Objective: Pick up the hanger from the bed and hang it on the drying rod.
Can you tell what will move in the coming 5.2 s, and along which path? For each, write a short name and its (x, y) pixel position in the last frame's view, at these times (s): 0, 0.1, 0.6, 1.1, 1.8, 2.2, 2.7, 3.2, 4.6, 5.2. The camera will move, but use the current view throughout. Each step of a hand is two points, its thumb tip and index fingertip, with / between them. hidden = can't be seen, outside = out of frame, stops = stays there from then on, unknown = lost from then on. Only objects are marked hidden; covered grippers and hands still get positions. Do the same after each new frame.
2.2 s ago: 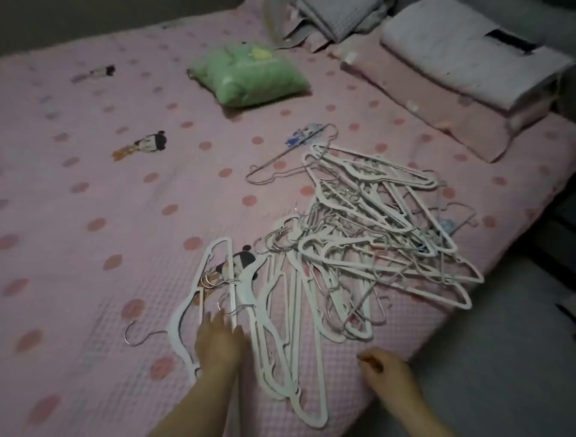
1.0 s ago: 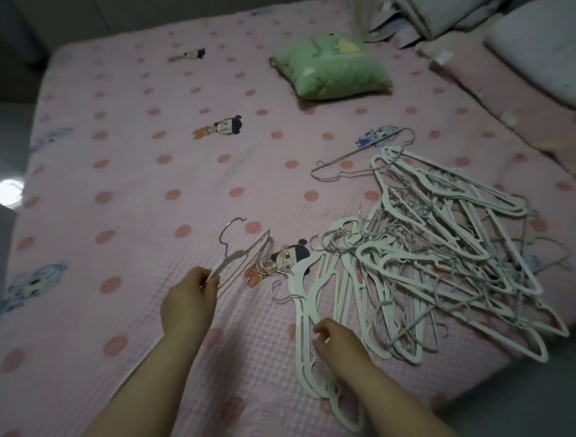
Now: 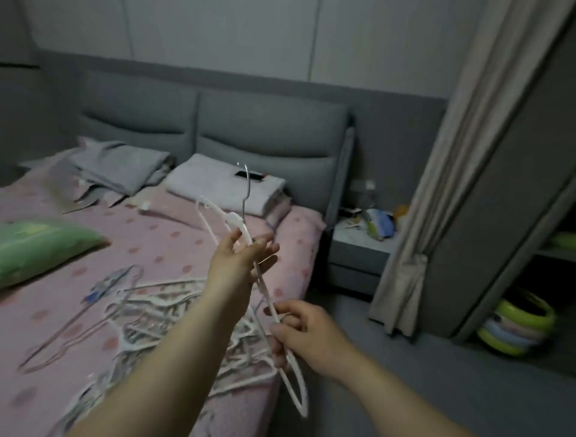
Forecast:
white plastic hanger: (256, 293) (353, 277) outside outside outside outside outside outside hidden hidden
left hand: (264, 239)/(251, 221) (364, 224)/(369, 220) outside outside outside outside outside outside (486, 252)/(508, 259) outside
right hand: (266, 329)/(264, 323) (359, 311)/(362, 306) outside outside outside outside outside outside (559, 222)/outside (315, 365)/(309, 366)

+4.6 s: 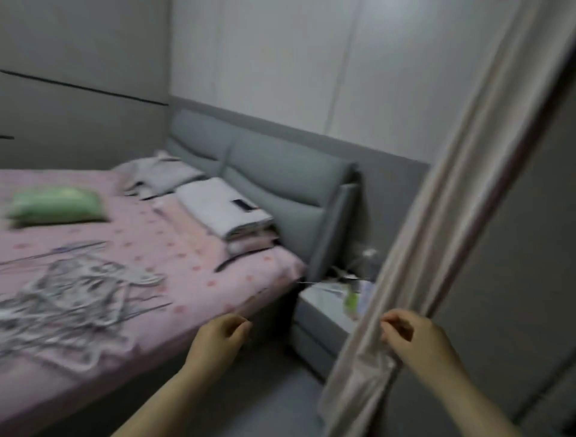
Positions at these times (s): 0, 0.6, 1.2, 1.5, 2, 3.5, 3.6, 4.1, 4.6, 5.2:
white plastic hanger: (117, 271) (117, 271) (117, 271) (117, 271) (113, 279) (85, 269) (74, 276) (114, 273) (127, 274) (134, 258)
white plastic hanger: hidden hidden (58, 281) (58, 281) (58, 281) (58, 281) (58, 281) (58, 281) (74, 278) (39, 271)
left hand: (251, 324)/(250, 339) outside outside (1, 290)/outside (2, 309)/outside (5, 305)/(16, 308) (4, 314)/(14, 317) (34, 296)/(49, 283) (59, 293)/(74, 286) (28, 294)/(40, 288)
right hand: (379, 330)/(378, 333) (14, 355)/(12, 354) (83, 292)/(88, 290) (103, 280)/(109, 274) (104, 285)/(108, 286) (61, 279)/(67, 285) (66, 280)/(73, 286) (100, 277)/(107, 281) (115, 278)/(122, 280) (108, 275)/(109, 279)

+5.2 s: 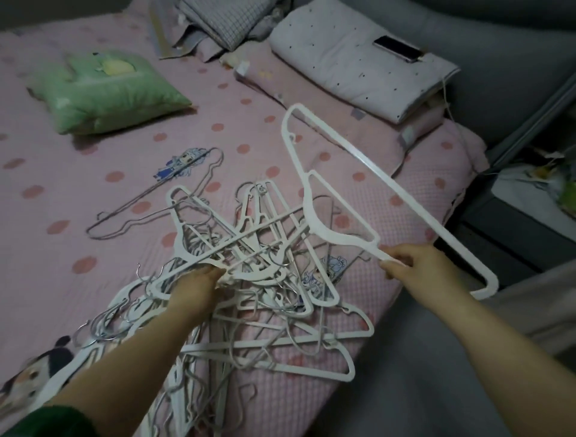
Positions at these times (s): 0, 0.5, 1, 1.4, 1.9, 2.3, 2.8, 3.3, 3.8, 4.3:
white plastic hanger: (373, 205) (569, 237) hidden hidden hidden hidden hidden hidden hidden hidden
left hand: (229, 283)/(228, 263) (524, 251)/(549, 284) unknown
right hand: (379, 260)/(375, 262) (512, 325)/(513, 335) unknown

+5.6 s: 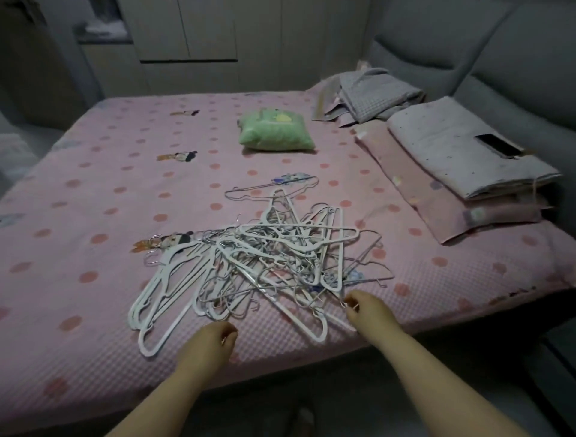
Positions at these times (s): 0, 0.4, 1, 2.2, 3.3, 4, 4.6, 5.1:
white plastic hanger: (301, 238) (301, 238) (311, 239) (427, 212) hidden hidden hidden hidden
left hand: (237, 325)/(239, 322) (264, 266)/(254, 262) (270, 254)/(257, 260) (396, 179)/(396, 185) unknown
right hand: (344, 305)/(341, 300) (330, 249)/(321, 238) (333, 271)/(325, 259) (412, 247)/(423, 239) unknown

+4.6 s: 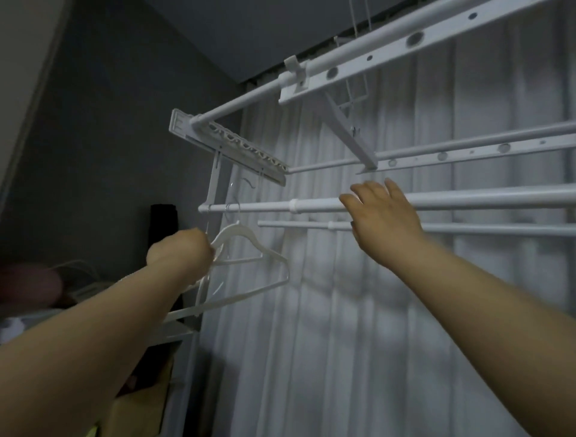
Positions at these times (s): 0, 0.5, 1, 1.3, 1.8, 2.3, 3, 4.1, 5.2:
white plastic hanger: (229, 270) (243, 260) (242, 274) (242, 273) (231, 271) stops
left hand: (203, 246)/(198, 257) (222, 242)/(219, 239) (227, 256)/(225, 253) (233, 243)/(227, 248) outside unknown
right hand: (357, 214)/(343, 191) (353, 211)/(348, 193) (351, 213)/(345, 193) (351, 221)/(344, 201) (210, 312)/(205, 303) unknown

